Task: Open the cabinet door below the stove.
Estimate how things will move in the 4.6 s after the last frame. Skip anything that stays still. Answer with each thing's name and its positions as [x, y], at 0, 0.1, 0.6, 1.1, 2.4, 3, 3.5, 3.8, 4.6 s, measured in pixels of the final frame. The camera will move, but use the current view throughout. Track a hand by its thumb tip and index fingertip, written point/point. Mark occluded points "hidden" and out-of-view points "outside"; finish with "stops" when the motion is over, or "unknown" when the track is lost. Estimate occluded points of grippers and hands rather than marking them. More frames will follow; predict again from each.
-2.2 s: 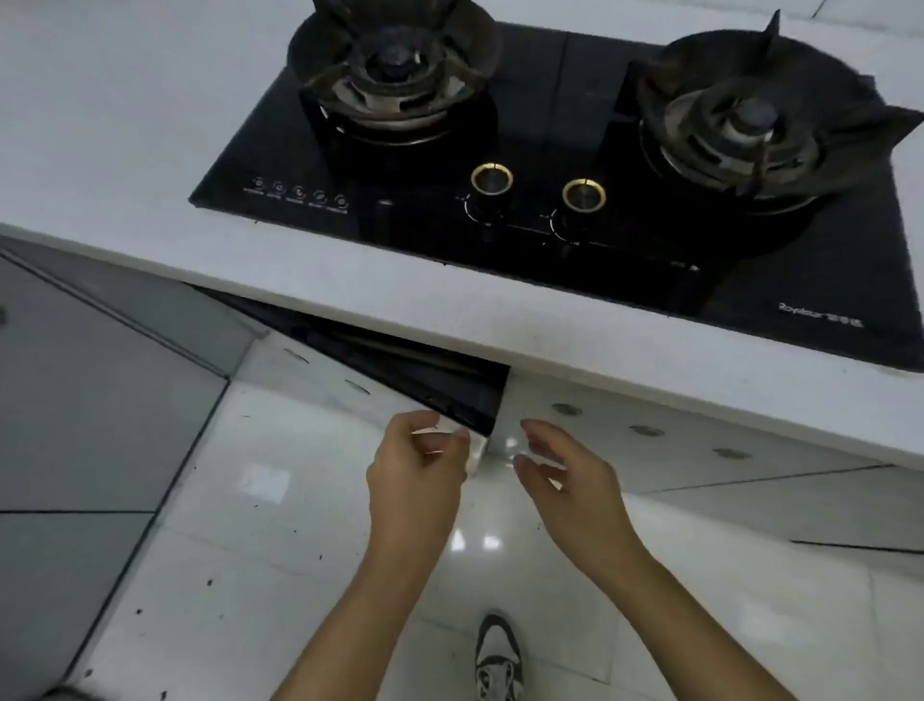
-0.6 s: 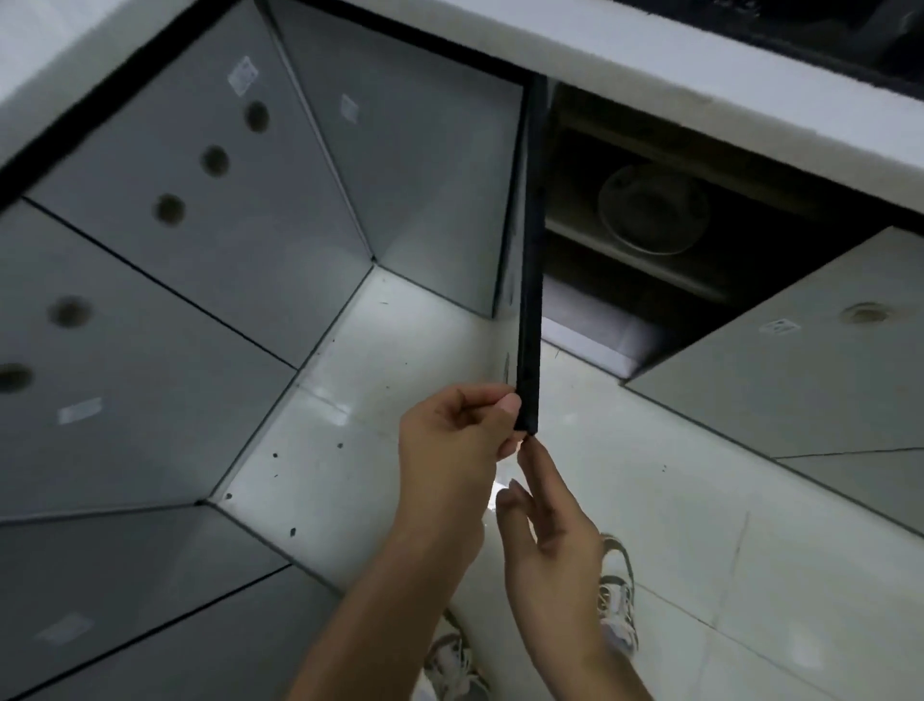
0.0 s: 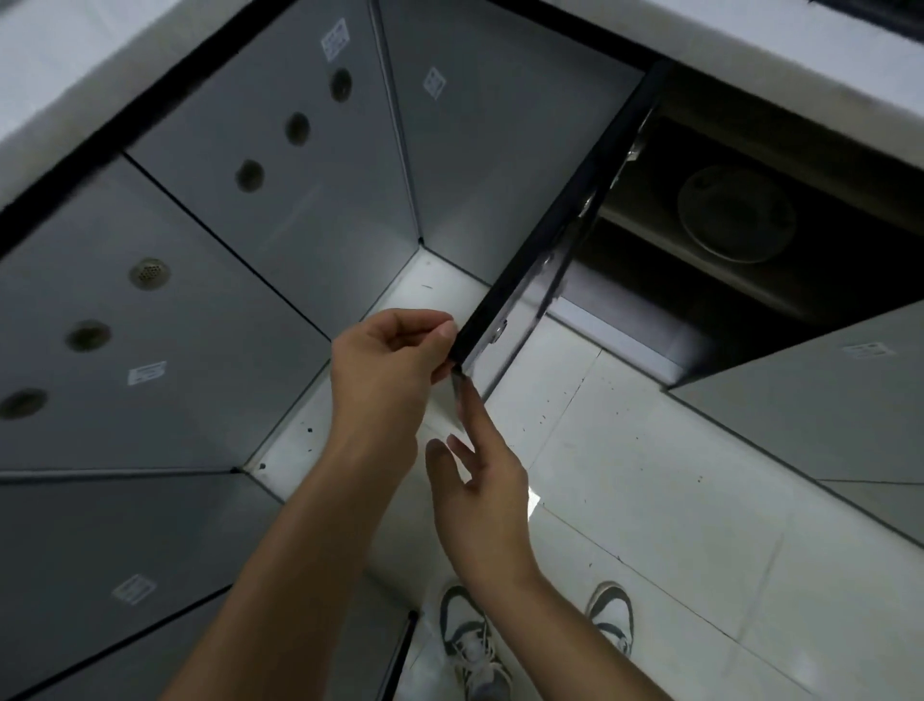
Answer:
gray cabinet door with black trim: [546, 272] [547, 272] [492, 294] stops
gray cabinet door with black trim: [837, 405] [837, 405] [837, 405] [837, 405] outside outside outside outside outside
left hand: [450, 330]/[450, 322] [452, 329]/[450, 323] [793, 329]/[778, 263] outside outside outside outside outside outside
right hand: [431, 440]/[464, 371] [437, 442]/[468, 374] [822, 449]/[827, 413] outside outside outside outside outside outside

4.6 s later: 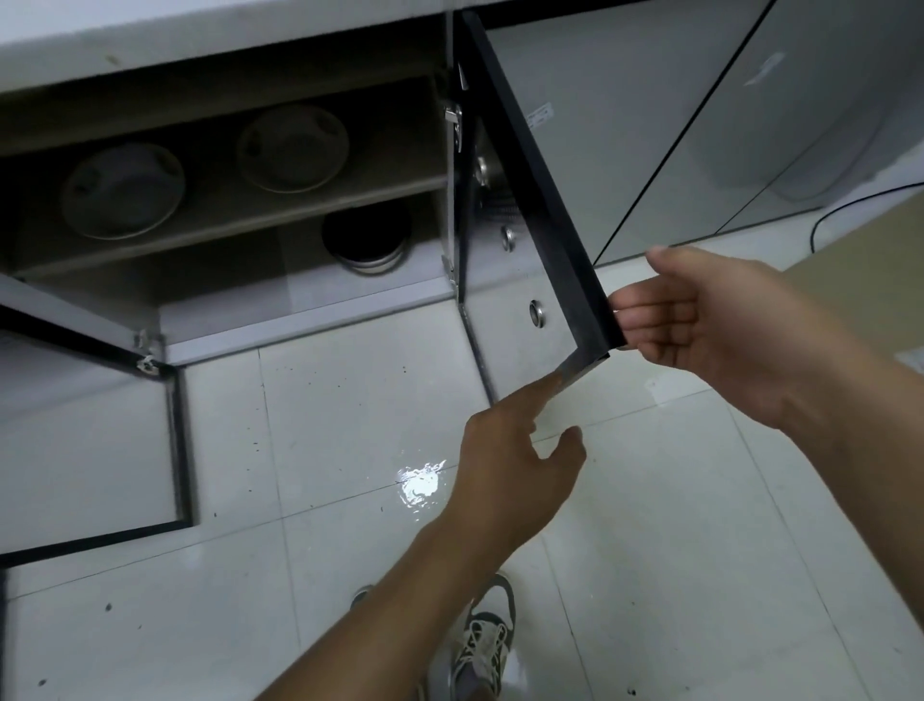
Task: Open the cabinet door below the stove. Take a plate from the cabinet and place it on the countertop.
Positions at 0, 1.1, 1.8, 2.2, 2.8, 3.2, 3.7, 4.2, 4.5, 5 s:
gray cabinet door with black trim: [527, 253] [530, 168] stops
white plate with colorful flowers: [293, 147] [293, 147] [293, 147] [293, 147] [293, 147] [285, 159] [282, 162] [254, 187] [224, 211] [123, 227]
left hand: [578, 428]/[570, 362] [100, 338]/[89, 294] [226, 252]/[210, 225] [221, 218]/[213, 203] [236, 160]/[239, 163] [234, 163]/[238, 157] [236, 166]/[237, 158] [207, 203]/[206, 198] [169, 238]/[168, 235] [59, 288]/[58, 279]
right hand: [642, 254]/[609, 306] [295, 198]/[276, 193] [347, 206]/[356, 191] [339, 182]/[347, 166] [341, 136]/[342, 150] [342, 141]/[339, 147] [343, 145]/[338, 146] [327, 170]/[320, 167] [310, 190]/[304, 191] [267, 194]/[250, 197]

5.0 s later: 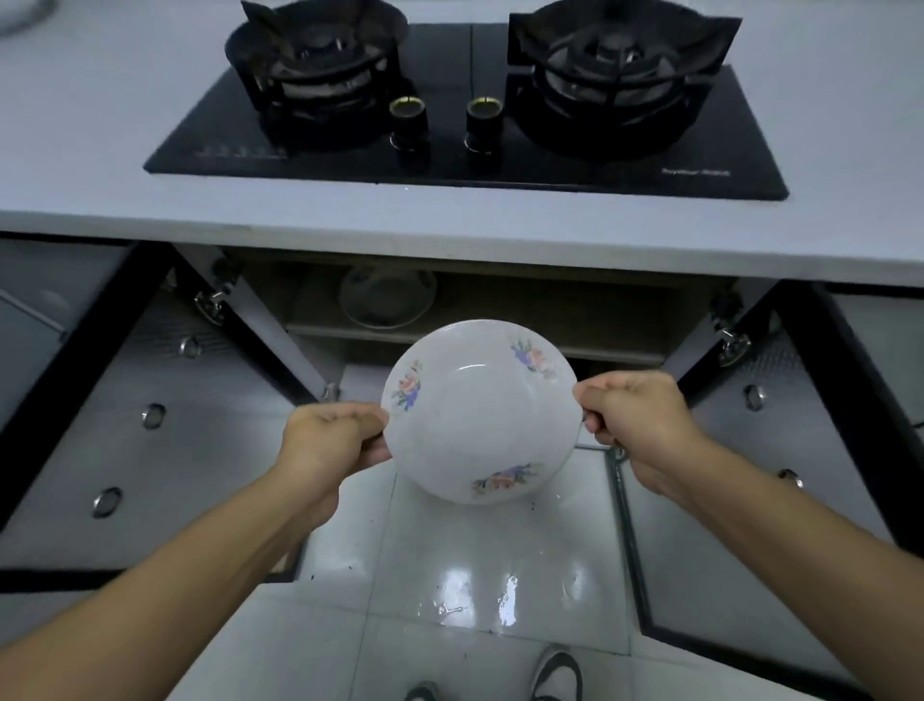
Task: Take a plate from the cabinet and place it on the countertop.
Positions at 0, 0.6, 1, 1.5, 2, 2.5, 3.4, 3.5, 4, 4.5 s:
white plate with colorful flowers: [481, 412] [363, 388] hidden hidden hidden hidden hidden hidden hidden hidden
left hand: [385, 420]/[396, 421] [133, 376]/[152, 384] unknown
right hand: [577, 396]/[570, 401] [602, 356]/[575, 373] unknown

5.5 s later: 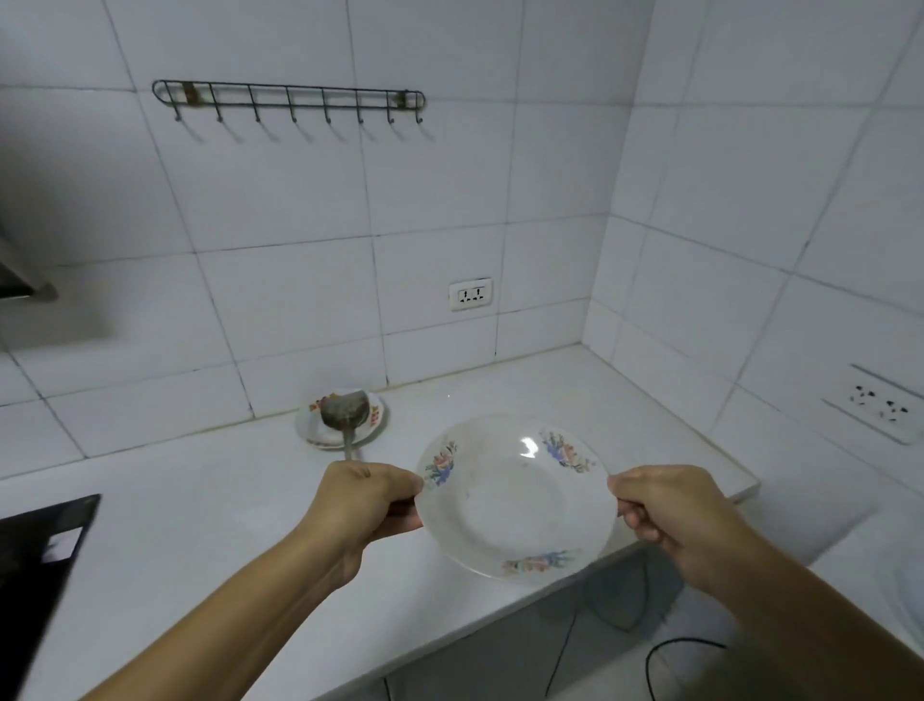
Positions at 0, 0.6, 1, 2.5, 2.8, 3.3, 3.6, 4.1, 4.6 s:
white plate with colorful flowers: [515, 496] [495, 396] [472, 387] [456, 392] stops
left hand: [417, 484]/[427, 493] [438, 391]/[442, 392] [427, 390]/[434, 388] [420, 392]/[422, 389] [421, 392]/[423, 388] [417, 375]/[413, 376] [425, 356]/[416, 355] [441, 362]/[432, 348] [417, 409]/[392, 395]
right hand: [609, 488]/[607, 507] [551, 383]/[549, 386] [514, 372]/[515, 378] [491, 380]/[488, 382] [491, 380]/[488, 382] [493, 364]/[493, 368] [480, 350]/[482, 357] [450, 363]/[448, 357] [426, 406]/[416, 383]

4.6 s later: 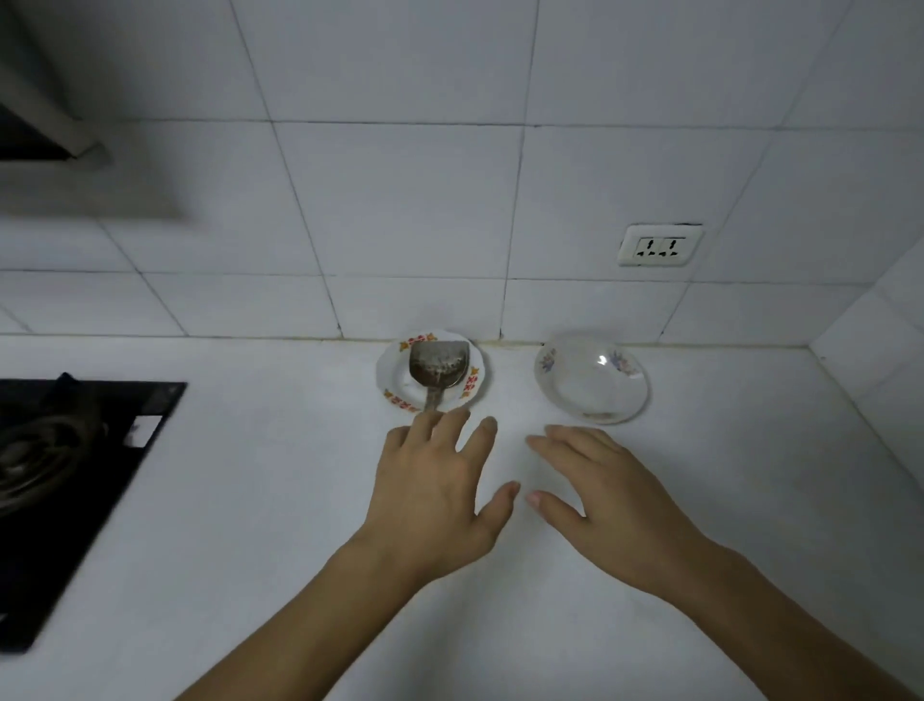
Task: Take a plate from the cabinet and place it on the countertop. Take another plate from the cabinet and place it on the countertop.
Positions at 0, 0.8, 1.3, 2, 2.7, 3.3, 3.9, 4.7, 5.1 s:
left hand: [509, 486]/[480, 432] outside unknown
right hand: [526, 485]/[524, 425] outside unknown

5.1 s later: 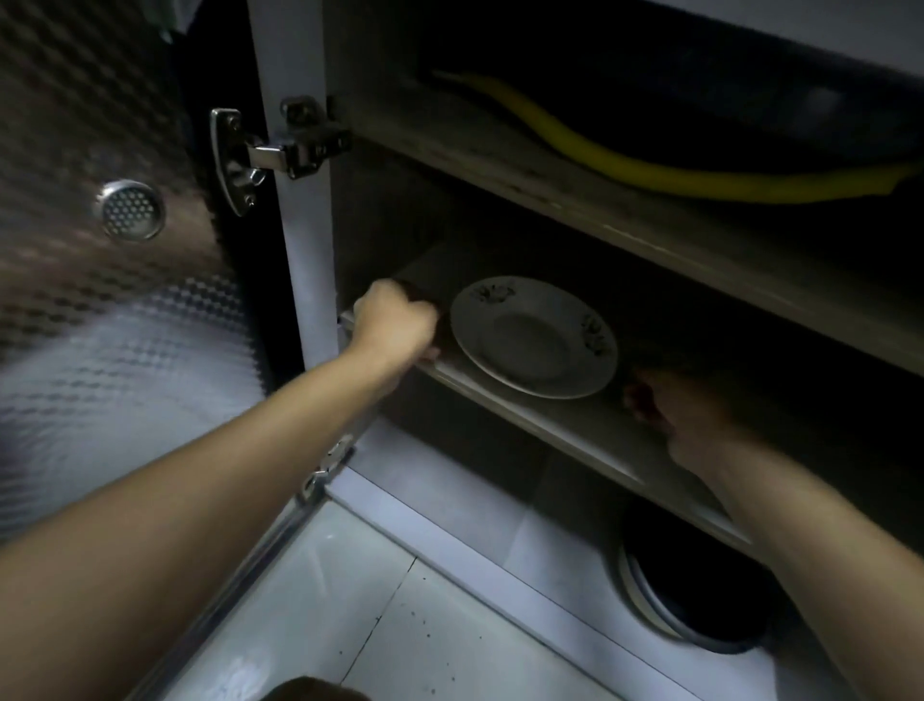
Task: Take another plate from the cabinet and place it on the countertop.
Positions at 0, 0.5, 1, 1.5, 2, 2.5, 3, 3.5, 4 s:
white plate with colorful flowers: [533, 337] [532, 336] [529, 346] [498, 395] [426, 434] hidden hidden hidden hidden
left hand: [428, 307]/[430, 306] [453, 319]/[449, 299] [441, 337]/[437, 318] [361, 384]/[364, 374] unknown
right hand: [633, 369]/[629, 381] [612, 366]/[612, 367] [612, 372]/[619, 374] [628, 425]/[621, 417] outside unknown

